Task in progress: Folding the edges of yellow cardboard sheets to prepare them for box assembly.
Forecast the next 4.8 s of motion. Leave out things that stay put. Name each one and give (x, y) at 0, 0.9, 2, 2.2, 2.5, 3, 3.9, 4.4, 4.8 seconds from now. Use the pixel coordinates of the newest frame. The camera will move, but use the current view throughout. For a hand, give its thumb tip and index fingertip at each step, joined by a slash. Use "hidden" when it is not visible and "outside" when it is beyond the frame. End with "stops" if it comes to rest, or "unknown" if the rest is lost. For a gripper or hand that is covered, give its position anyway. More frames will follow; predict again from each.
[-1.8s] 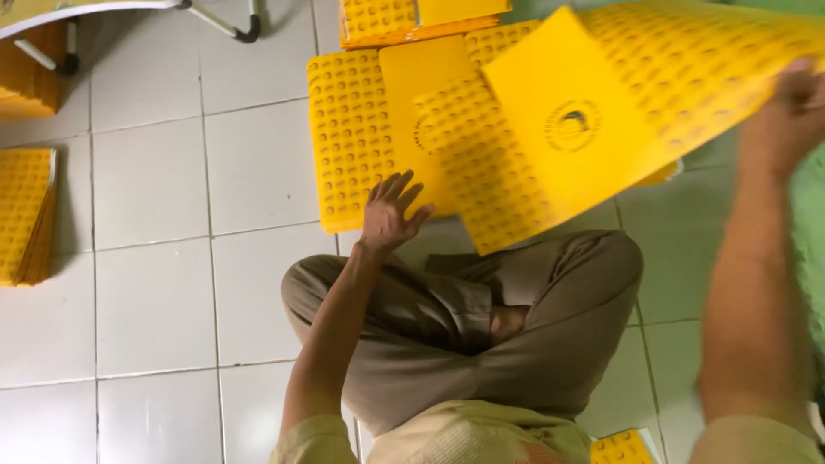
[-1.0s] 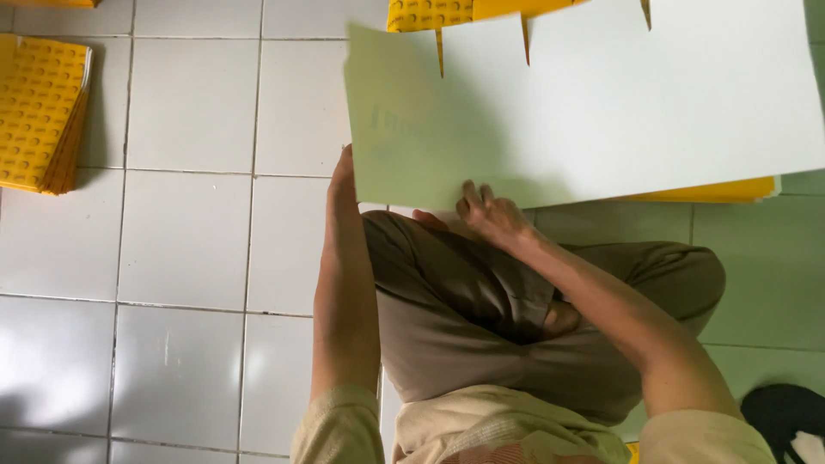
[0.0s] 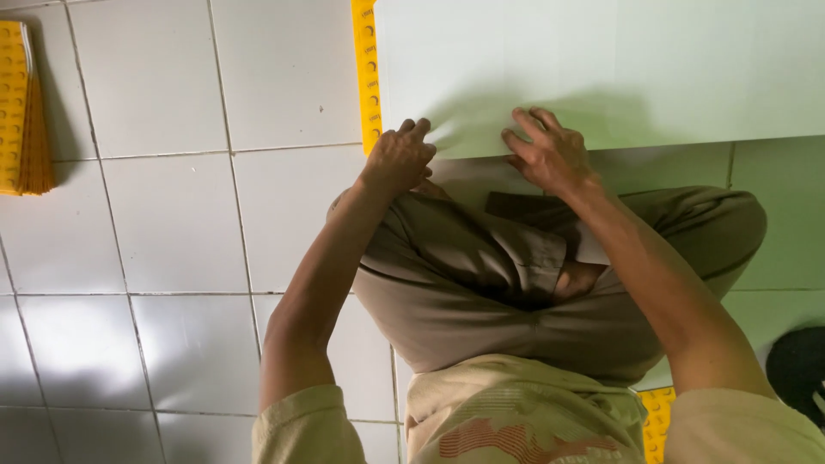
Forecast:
yellow cardboard box sheet with white back: (599, 58) (595, 74) (588, 66) (585, 61) (577, 67) (604, 69) (598, 59) (606, 67) (596, 67)
left hand: (423, 174)/(420, 155) (436, 145)/(431, 150) (421, 145)/(406, 134) (397, 149)/(383, 133) (394, 154)/(385, 135) (396, 152)/(388, 133) (447, 133)/(391, 136) (453, 125)/(386, 124) (452, 123)/(390, 127)
right hand: (510, 155)/(509, 136) (502, 140)/(515, 148) (432, 185)/(439, 146) (451, 188)/(451, 145) (466, 187)/(489, 137) (507, 187)/(504, 145) (455, 172)/(466, 111) (509, 187)/(512, 128) (643, 164)/(654, 99)

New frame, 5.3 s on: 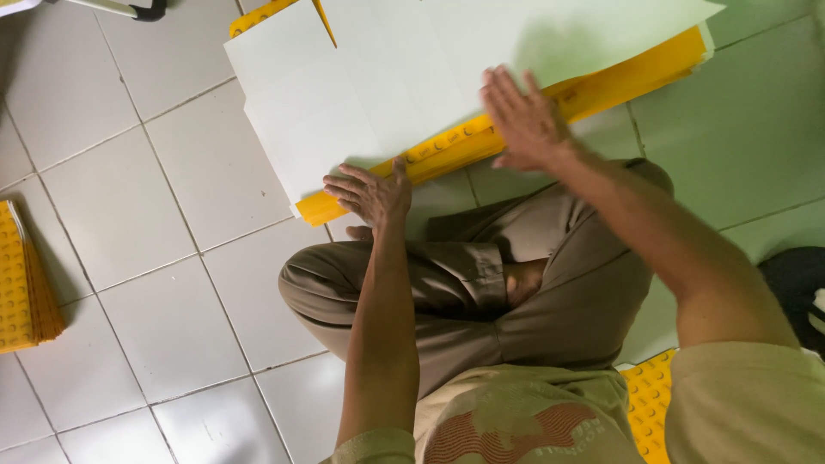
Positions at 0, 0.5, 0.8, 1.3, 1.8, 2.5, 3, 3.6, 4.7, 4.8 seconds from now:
left hand: (396, 158)/(339, 169) (396, 157)/(340, 165) (394, 159)/(338, 168) (393, 162)/(344, 181) (414, 149)/(350, 174) (420, 150)/(350, 177) (421, 147)/(352, 172) (412, 147)/(346, 171) (400, 151)/(340, 168) (408, 155)/(364, 152)
right hand: (485, 162)/(485, 86) (474, 192)/(451, 133) (564, 156)/(556, 92) (630, 108)/(670, 28) (436, 193)/(423, 141) (632, 93)/(664, 31) (511, 142)/(550, 81) (469, 181)/(463, 118) (472, 156)/(489, 94) (476, 159)/(493, 94)

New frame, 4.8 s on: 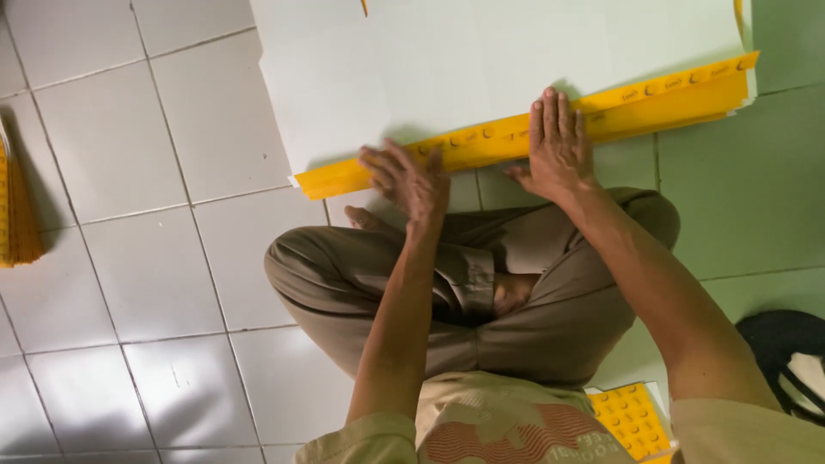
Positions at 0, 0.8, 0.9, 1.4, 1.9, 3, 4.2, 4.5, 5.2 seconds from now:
yellow cardboard box sheet with white back: (503, 58) (493, 67) (491, 68) (505, 64) (500, 61) (513, 52) (510, 53) (489, 52) (481, 52)
left hand: (439, 148)/(393, 137) (371, 189)/(320, 163) (354, 180)/(307, 171) (364, 161)/(305, 173) (366, 174)/(320, 183) (604, 154)/(614, 117) (595, 158)/(612, 133) (553, 150)/(565, 149) (535, 137)/(539, 120)
right hand: (507, 164)/(539, 99) (514, 174)/(546, 102) (514, 175)/(547, 102) (377, 181)/(367, 153) (573, 141)/(615, 89) (732, 107)/(759, 87) (666, 118)/(671, 95) (611, 127)/(592, 108) (564, 145)/(545, 117)

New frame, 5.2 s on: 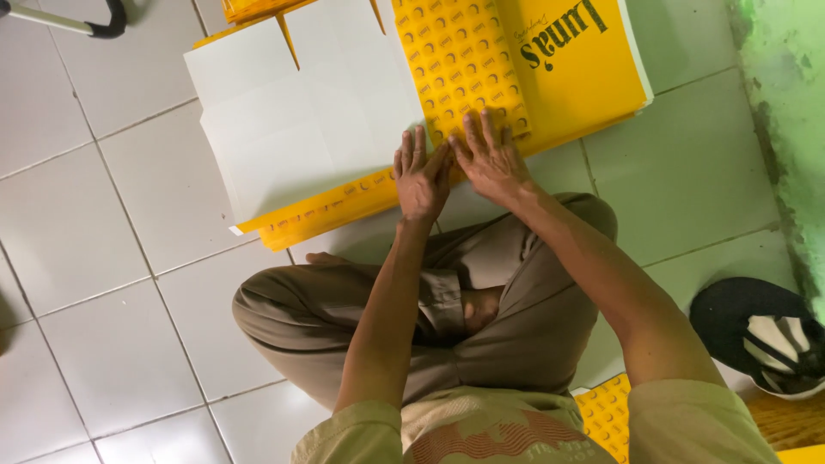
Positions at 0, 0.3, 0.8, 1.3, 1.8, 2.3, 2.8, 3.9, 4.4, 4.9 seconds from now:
yellow cardboard box sheet with white back: (380, 93) (366, 96) (368, 85) (368, 80) (363, 89) (362, 85) (369, 79) (363, 80) (366, 83) (374, 83)
left hand: (447, 157)/(447, 142) (449, 152)/(441, 152) (448, 149)/(439, 129) (447, 143)/(441, 123) (445, 151)/(438, 131) (442, 157)/(436, 135) (424, 163)/(425, 131) (324, 186)/(317, 191) (324, 188)/(315, 193) (330, 186)/(324, 193)
right hand: (475, 159)/(452, 138) (476, 147)/(496, 104) (459, 58)/(475, 21) (449, 14)/outside (498, 152)/(512, 103) (463, 189)/(489, 131) (417, 188)/(424, 141) (410, 203)/(414, 144) (371, 228)/(361, 171) (375, 228)/(357, 170)

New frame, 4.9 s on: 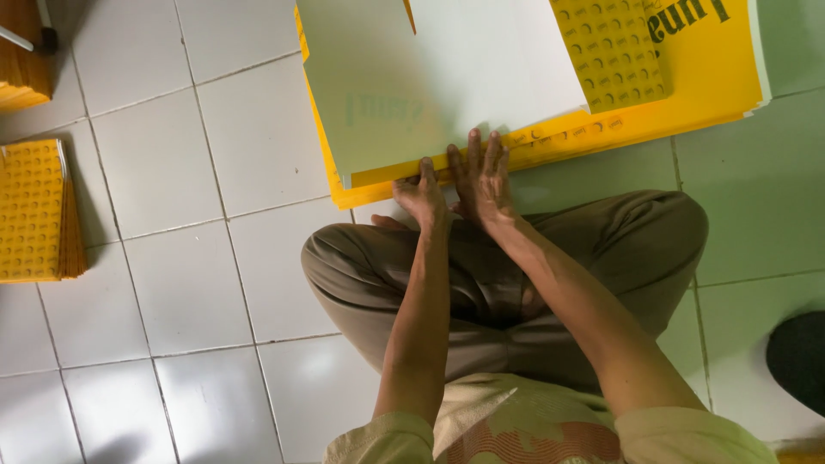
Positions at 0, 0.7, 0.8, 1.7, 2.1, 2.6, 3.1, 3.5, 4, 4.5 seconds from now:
yellow cardboard box sheet with white back: (490, 58) (513, 49) (528, 48) (551, 39) (552, 37) (539, 46) (559, 59) stops
left hand: (425, 156)/(416, 162) (453, 160)/(451, 163) (459, 158)/(440, 135) (465, 160)/(472, 123) (474, 128)/(460, 97) (457, 29)/(428, 9) (465, 120)/(452, 81) (468, 152)/(462, 113) (470, 160)/(462, 117) (468, 165)/(464, 119)
right hand: (456, 207)/(452, 144) (477, 203)/(467, 147) (484, 202)/(465, 151) (496, 127)/(496, 95) (506, 138)/(513, 95) (508, 136)/(516, 94) (510, 131)/(520, 92) (510, 134)/(520, 94) (506, 138)/(520, 93) (476, 155)/(506, 108)

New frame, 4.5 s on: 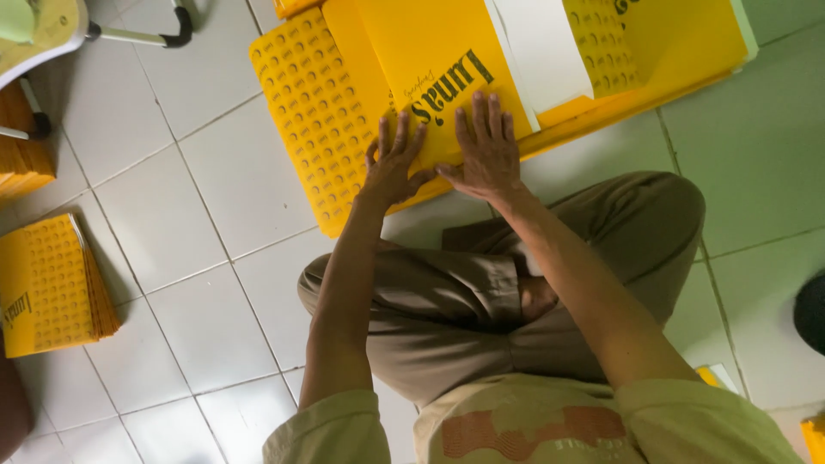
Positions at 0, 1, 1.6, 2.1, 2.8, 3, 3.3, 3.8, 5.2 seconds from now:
yellow cardboard box sheet with white back: (503, 52) (482, 27) (477, 31) (473, 34) (471, 48) (476, 45) (489, 44) (483, 40) (457, 53)
left hand: (434, 173)/(421, 128) (443, 127)/(406, 101) (424, 50)/(382, 31) (467, 114)/(432, 67) (462, 149)/(442, 116) (463, 167)/(434, 119) (458, 173)/(441, 126) (431, 171)/(428, 145) (303, 98)/(278, 106)
right hand: (437, 164)/(459, 111) (475, 180)/(493, 117) (411, 202)/(414, 145) (522, 174)/(515, 146) (509, 171)/(498, 109) (540, 169)/(511, 113) (528, 150)/(506, 105) (625, 104)/(590, 49) outside

